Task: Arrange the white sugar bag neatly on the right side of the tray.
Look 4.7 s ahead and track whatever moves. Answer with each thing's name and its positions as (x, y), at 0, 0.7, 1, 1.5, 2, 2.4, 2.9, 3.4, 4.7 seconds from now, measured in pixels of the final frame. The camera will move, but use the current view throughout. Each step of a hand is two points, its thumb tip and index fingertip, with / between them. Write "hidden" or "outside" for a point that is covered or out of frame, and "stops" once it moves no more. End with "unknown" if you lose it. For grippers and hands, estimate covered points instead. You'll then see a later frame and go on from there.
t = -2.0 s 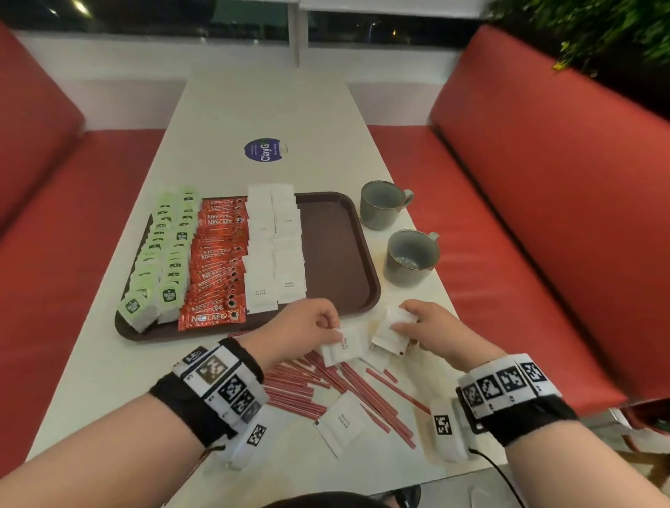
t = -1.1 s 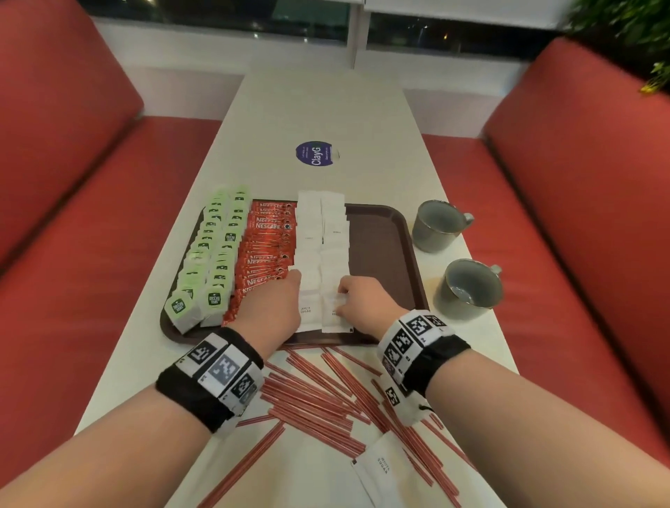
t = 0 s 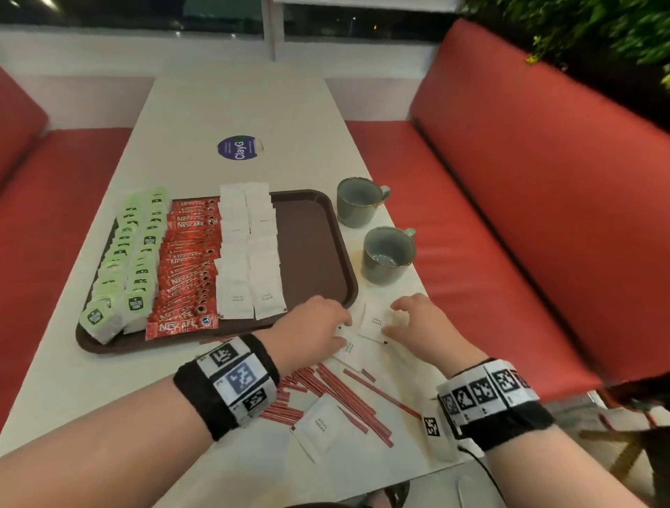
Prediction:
white sugar packet: (352, 351) (363, 348) (363, 355) (369, 350) (367, 353) (265, 294) (235, 305) (240, 303) (232, 306)
white sugar packet: (375, 324) (386, 317) (404, 334) (398, 342) (388, 332) (367, 305) (272, 300) stops
white sugar packet: (320, 427) (320, 427) (320, 427) (320, 427) (320, 427) (320, 427) (320, 427) (320, 427) (289, 377)
left hand: (347, 337)/(353, 319) (352, 336)/(362, 327) (358, 344)/(365, 329) (360, 334)/(368, 325) (371, 352)/(361, 337) (263, 287)/(253, 292) (226, 301)/(221, 296) (231, 313)/(224, 280) (293, 364)/(286, 365)
right hand: (383, 326)/(390, 305) (391, 331)/(396, 324) (410, 342)/(415, 344) (403, 350)/(401, 349) (391, 335)/(385, 332) (370, 314)/(370, 309) (275, 295)/(276, 279) (277, 310)/(284, 285) (353, 418)/(350, 395)

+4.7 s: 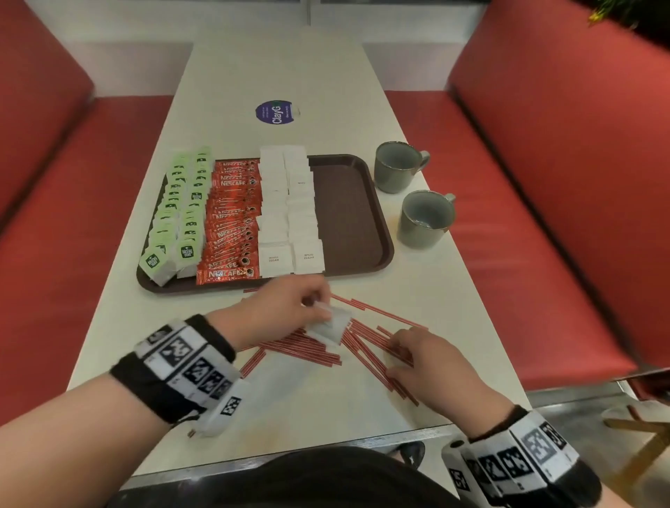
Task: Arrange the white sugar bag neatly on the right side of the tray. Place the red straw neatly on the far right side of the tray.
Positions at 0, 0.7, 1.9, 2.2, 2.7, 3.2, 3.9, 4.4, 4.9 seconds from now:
white sugar packet: (329, 323) (220, 317) hidden hidden hidden hidden hidden hidden hidden
bunch of red straws: (306, 348) (279, 324) (304, 331) (304, 333) (285, 339) (289, 341) (272, 347) (256, 338) (249, 327)
left hand: (333, 311)/(327, 310) (217, 300)/(212, 300) (281, 317)/(279, 299) (294, 308)/(282, 289) (256, 344)/(246, 304) (238, 363)/(245, 345) (255, 359)/(273, 352) (233, 358)/(235, 332) (225, 325)/(221, 319)
right hand: (386, 366)/(384, 346) (266, 343)/(265, 314) (326, 318)/(331, 296) (310, 329)/(313, 305) (290, 332)/(289, 295) (342, 380)/(373, 301) (276, 368)/(276, 333) (276, 340)/(271, 328) (267, 329)/(265, 327)

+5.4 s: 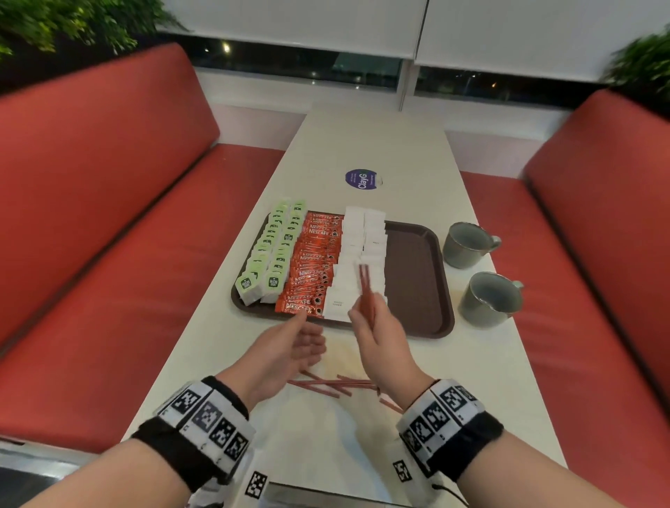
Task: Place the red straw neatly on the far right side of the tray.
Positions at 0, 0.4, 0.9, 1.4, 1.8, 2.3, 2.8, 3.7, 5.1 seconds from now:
bunch of red straws: (366, 299) (373, 294) (365, 284) (393, 227) (415, 232) (413, 243) (411, 255) stops
bunch of red straws: (340, 385) (340, 385) (340, 385) (340, 385) (340, 385) (340, 385) (340, 385) (385, 400) (443, 334)
left hand: (306, 310)/(323, 332) (372, 297)/(387, 304) (364, 280)/(377, 280) (360, 261)/(377, 273) (277, 268)/(291, 274) (225, 303)/(240, 305) (262, 331)/(270, 331) (301, 368)/(319, 366) (416, 354)/(413, 338)
right hand: (350, 307)/(351, 314) (347, 291)/(356, 291) (336, 278)/(352, 282) (376, 228)/(375, 235) (413, 240)/(418, 245) (404, 246)/(413, 245) (418, 275)/(420, 274) (430, 406)/(427, 409) (436, 326)/(443, 322)

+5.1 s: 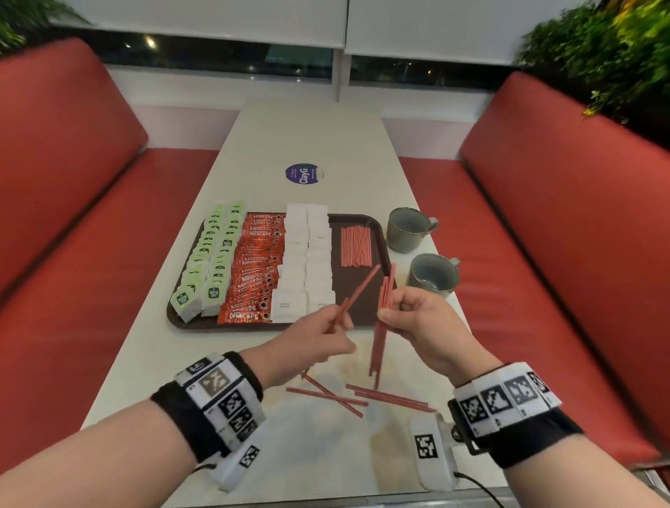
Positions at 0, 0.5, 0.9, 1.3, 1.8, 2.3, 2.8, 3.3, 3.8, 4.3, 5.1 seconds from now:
bunch of red straws: (382, 323) (325, 309) (356, 392) (351, 400) (335, 365) (343, 318) (329, 280) (323, 238) (334, 249) (336, 228) (353, 241)
left hand: (358, 346)/(355, 331) (327, 321)/(322, 344) (328, 393)/(327, 381) (320, 392)/(313, 385) (317, 373)/(310, 375) (344, 333)/(354, 321) (336, 282)/(347, 281) (348, 238)/(352, 250) (360, 247)/(359, 273) (358, 226)/(371, 236) (340, 210)/(361, 230)
right hand: (376, 315)/(380, 311) (376, 369)/(374, 359) (403, 395)/(397, 394) (410, 394)/(399, 398) (416, 376)/(418, 380) (341, 332)/(346, 337) (339, 290)/(334, 296) (347, 272)/(320, 278) (346, 274)/(324, 282) (347, 250)/(337, 241) (358, 250)/(362, 252)

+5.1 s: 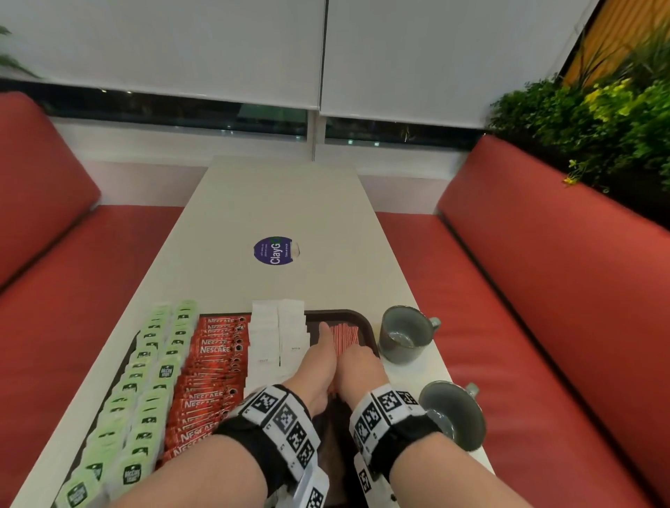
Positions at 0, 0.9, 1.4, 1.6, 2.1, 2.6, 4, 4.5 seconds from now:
bunch of red straws: (344, 336) (338, 355) (337, 355) (336, 355) (335, 354) (334, 354) hidden hidden
bunch of red straws: (338, 356) (340, 373) (338, 376) (337, 376) (333, 373) (335, 372) hidden hidden
grey mug: (453, 414) (453, 414) (453, 414) (453, 414) (453, 414) (453, 414) (439, 402) (427, 387)
left hand: (321, 322)/(348, 343) (317, 322)/(341, 345) (313, 319)/(340, 341) (310, 316)/(340, 338) (310, 318)/(339, 339) (314, 315)/(343, 337) (397, 304)/(400, 306) (395, 282)/(406, 307)
right hand: (344, 365)/(349, 364) (357, 354)/(350, 349) (345, 394)/(351, 366) (340, 405)/(350, 363) (342, 373)/(350, 359) (351, 357)/(339, 357) (415, 436)/(450, 384) (400, 417)/(442, 378)

